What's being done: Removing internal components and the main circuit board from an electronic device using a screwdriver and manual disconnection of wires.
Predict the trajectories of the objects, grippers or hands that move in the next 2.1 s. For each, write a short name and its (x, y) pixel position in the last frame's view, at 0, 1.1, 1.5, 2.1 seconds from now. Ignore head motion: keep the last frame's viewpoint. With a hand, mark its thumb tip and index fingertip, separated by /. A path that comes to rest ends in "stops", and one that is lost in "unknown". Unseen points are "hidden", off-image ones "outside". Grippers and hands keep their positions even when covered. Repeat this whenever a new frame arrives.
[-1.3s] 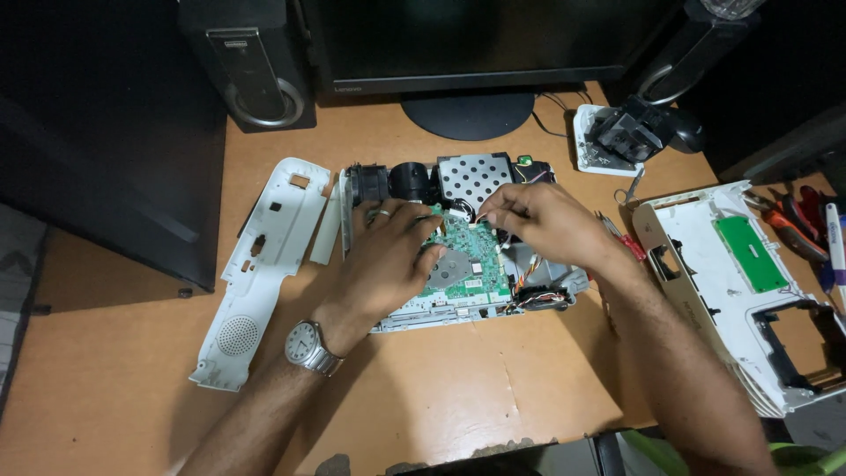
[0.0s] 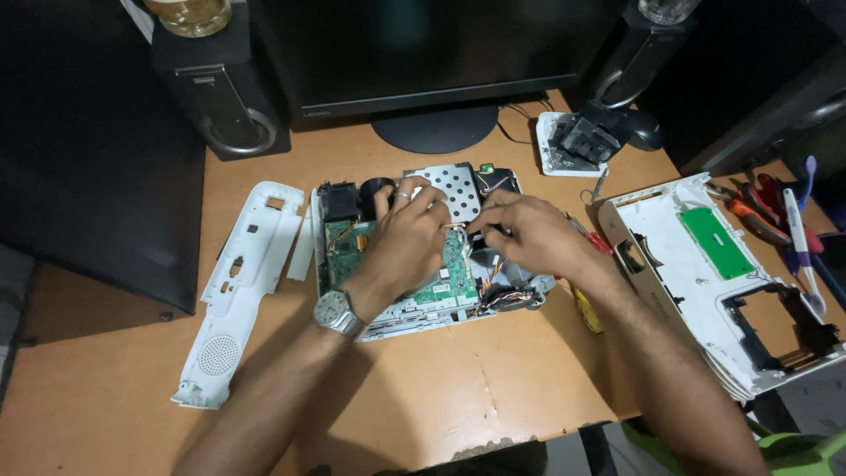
left hand: (444, 230)/(445, 231) (448, 226)/(439, 231) (445, 227)/(443, 233) (433, 243)/(438, 243)

